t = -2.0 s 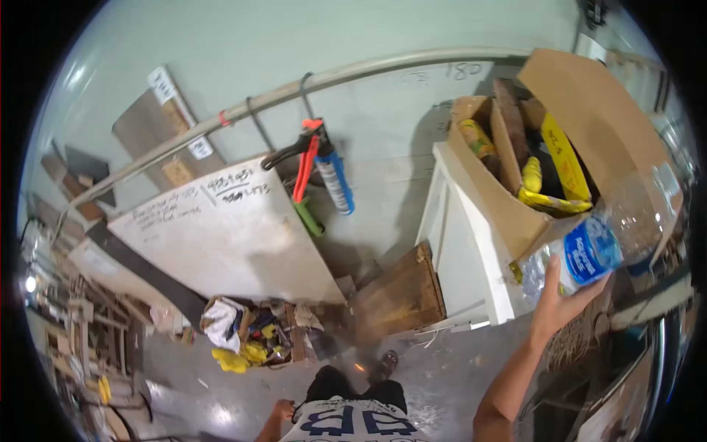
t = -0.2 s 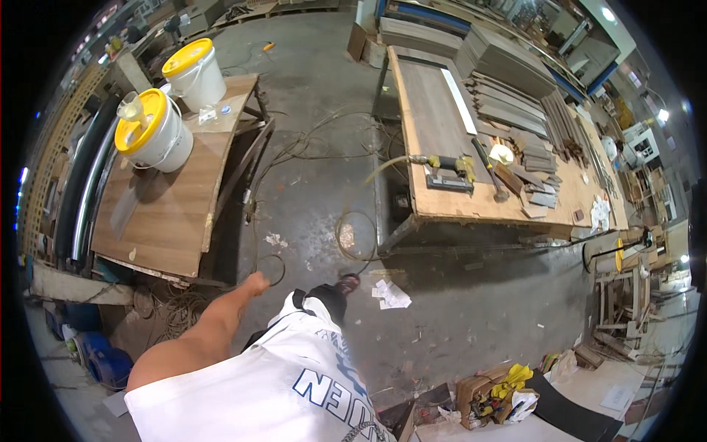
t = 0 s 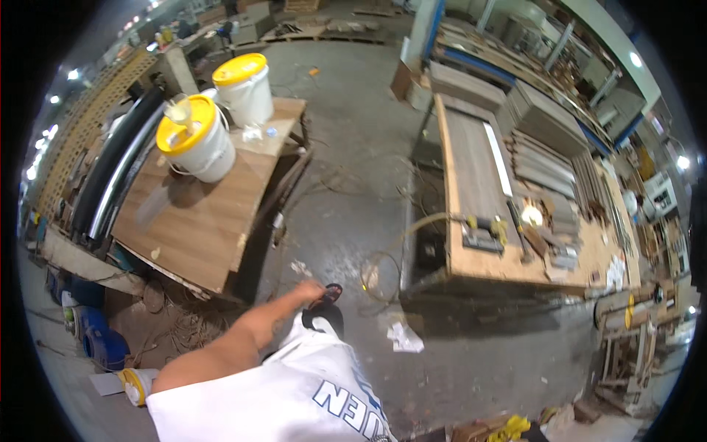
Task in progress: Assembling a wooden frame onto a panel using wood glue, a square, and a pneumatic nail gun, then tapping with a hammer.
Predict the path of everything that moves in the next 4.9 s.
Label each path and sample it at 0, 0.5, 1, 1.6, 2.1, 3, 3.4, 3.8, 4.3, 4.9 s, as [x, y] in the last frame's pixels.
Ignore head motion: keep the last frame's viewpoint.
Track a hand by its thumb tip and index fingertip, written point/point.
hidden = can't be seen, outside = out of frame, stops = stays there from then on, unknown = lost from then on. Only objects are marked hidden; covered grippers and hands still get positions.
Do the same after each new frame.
grey wood-grain panel: [552, 113] [552, 113] [552, 113] [552, 113] [545, 113] [528, 104] [520, 110] [539, 110] [549, 115] [548, 112]
left hand: [325, 293]/[321, 294] [270, 242]/[265, 244] [339, 179]/[336, 182] [480, 108]/[476, 118] [520, 97]/[514, 89] [498, 90]/[499, 94] [488, 75]/[492, 83] [511, 90]/[507, 102] [517, 88]/[510, 100] [549, 210]/[539, 209]
right hand: [379, 410]/[383, 406] [393, 303]/[394, 302] [424, 198]/[430, 199] [462, 173]/[469, 177] [447, 156]/[449, 166] [503, 104]/[501, 107] [491, 109]/[487, 110] [467, 136]/[462, 138] [513, 181]/[515, 192] [510, 172]/[510, 180]

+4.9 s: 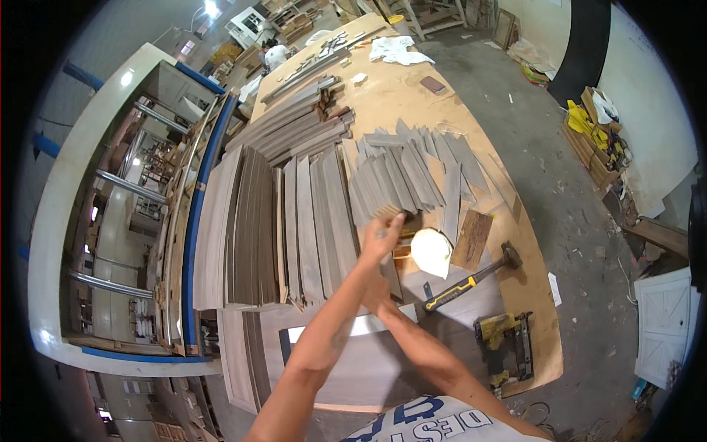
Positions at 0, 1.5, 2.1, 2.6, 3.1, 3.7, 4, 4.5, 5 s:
long mitered wooden strip: hidden [440, 404] [454, 423] [438, 402] [443, 401] [442, 400] [440, 402] [426, 406] [426, 411]
left hand: [403, 216]/[401, 228] [393, 381]/[385, 361] [403, 375]/[405, 352] [406, 377]/[405, 353] [407, 378]/[405, 356] [410, 382]/[415, 367] stops
right hand: [348, 284]/[358, 275] [406, 420]/[413, 405] [457, 427]/[469, 417] [440, 423]/[450, 415] [446, 424]/[455, 416] [443, 424]/[452, 418] [443, 424]/[448, 416] [473, 389]/[491, 384] [507, 369]/[526, 340]

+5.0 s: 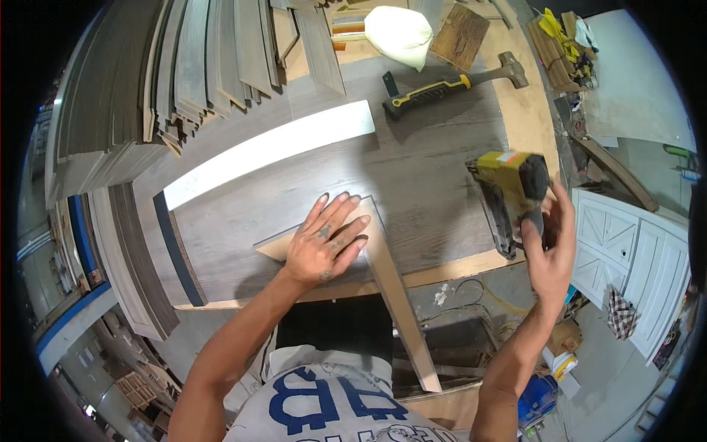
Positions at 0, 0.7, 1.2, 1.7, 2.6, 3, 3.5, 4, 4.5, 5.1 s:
yellow pneumatic nail gun: [513, 197] [454, 200] [444, 205] [444, 206] [496, 159] stops
long mitered wooden strip: [395, 293] [392, 283] [388, 281] [390, 282] [398, 264] [302, 204] [271, 169] [279, 176] [303, 173] [303, 173]
short mitered wooden strip: [312, 230] [317, 240] [321, 244] [323, 244] [308, 246] [227, 250] [219, 235] [222, 235] [191, 256] hidden
left hand: [359, 242]/[368, 219] [362, 243]/[370, 223] [364, 246]/[371, 224] [365, 247]/[371, 226] [331, 252]/[333, 227] [222, 243]/[207, 226] [217, 234]/[196, 222] [215, 225]/[195, 213] [180, 200]/[176, 190] [302, 3]/[299, 14]
right hand: [530, 222]/[556, 182] [452, 203]/[479, 195] [439, 214]/[470, 202] [439, 214]/[469, 203] [423, 319]/[435, 288] [329, 217]/[306, 189] [304, 182]/[298, 156] [309, 183]/[307, 159] [229, 95]/[251, 71] [221, 145]/[234, 107]

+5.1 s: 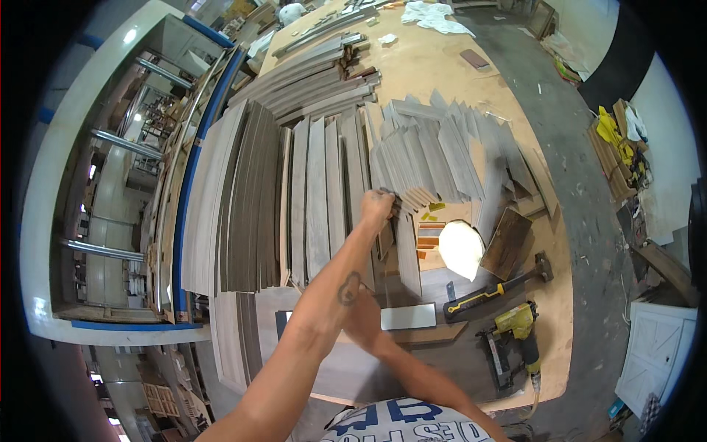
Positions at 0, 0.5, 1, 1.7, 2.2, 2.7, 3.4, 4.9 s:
long mitered wooden strip: hidden [333, 275] [514, 408] outside [477, 425] [464, 411] [462, 408] [455, 404]
short mitered wooden strip: hidden hidden [384, 246] [402, 349] [408, 374] [411, 375] stops
left hand: [394, 194]/[392, 199] [332, 250]/[335, 252] [403, 263]/[397, 249] [383, 354]/[383, 354] [431, 377]/[436, 358] [433, 382]/[438, 359] [434, 382]/[441, 363] [428, 385]/[449, 375]
right hand: [335, 308]/[345, 283] [331, 336]/[334, 329] outside/[431, 434] outside [484, 422]/[491, 407] [472, 425]/[474, 412] [470, 428]/[470, 417] [438, 416]/[449, 410]

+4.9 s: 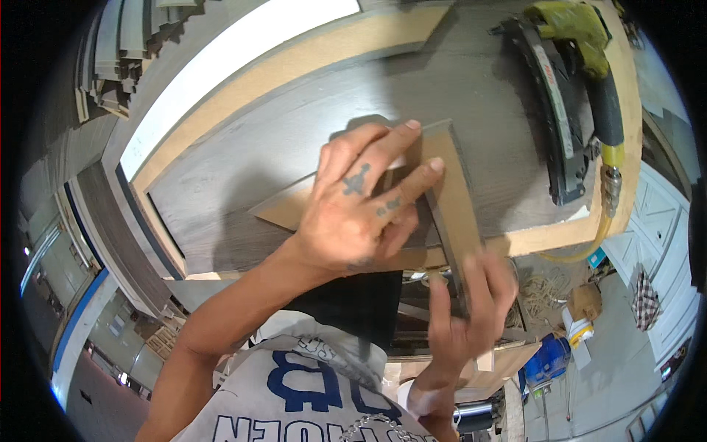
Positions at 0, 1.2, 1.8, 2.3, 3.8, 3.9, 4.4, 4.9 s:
yellow pneumatic nail gun: [569, 91] [569, 91] [569, 91] [569, 91] [545, 157] [544, 157] [543, 151] [572, 124]
long mitered wooden strip: [463, 243] [455, 235] [457, 232] [455, 235] [468, 263] [468, 263] [468, 262] [472, 273]
left hand: [384, 201]/[434, 163] [392, 188]/[410, 134] [403, 190]/[408, 136] [399, 198]/[434, 158] [416, 195]/[438, 162] stops
right hand: [427, 277]/[449, 258] [438, 219]/[439, 184] [436, 221]/[437, 185] [440, 220]/[440, 188] [538, 162]/[593, 148] [542, 162]/[592, 143] [540, 160]/[588, 143] [582, 123]/[616, 114]

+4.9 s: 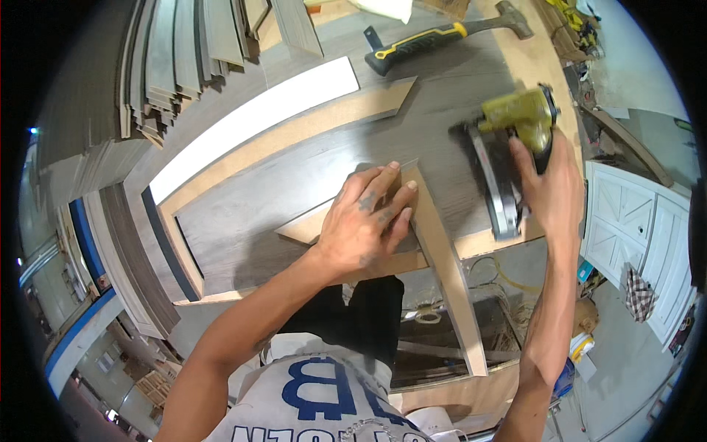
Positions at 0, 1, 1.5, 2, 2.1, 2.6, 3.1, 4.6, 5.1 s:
yellow pneumatic nail gun: [511, 146] [524, 108] [524, 108] [524, 108] [524, 108] [524, 108] [524, 108] [523, 115] [509, 121]
long mitered wooden strip: [447, 269] [405, 315] [297, 274] [293, 273] [297, 275] [302, 272] [296, 267] stops
short mitered wooden strip: [345, 208] [471, 193] [434, 197] [428, 169] [427, 164] [427, 156] stops
left hand: [398, 213]/[411, 188] outside unknown
right hand: [516, 142]/[546, 127] [403, 314]/[401, 315] [327, 259]/[328, 261] [418, 206]/[447, 187] [419, 193]/[448, 161] [420, 180]/[440, 144] [419, 181]/[440, 145] [538, 125]/[549, 98] [507, 116]/[527, 100]

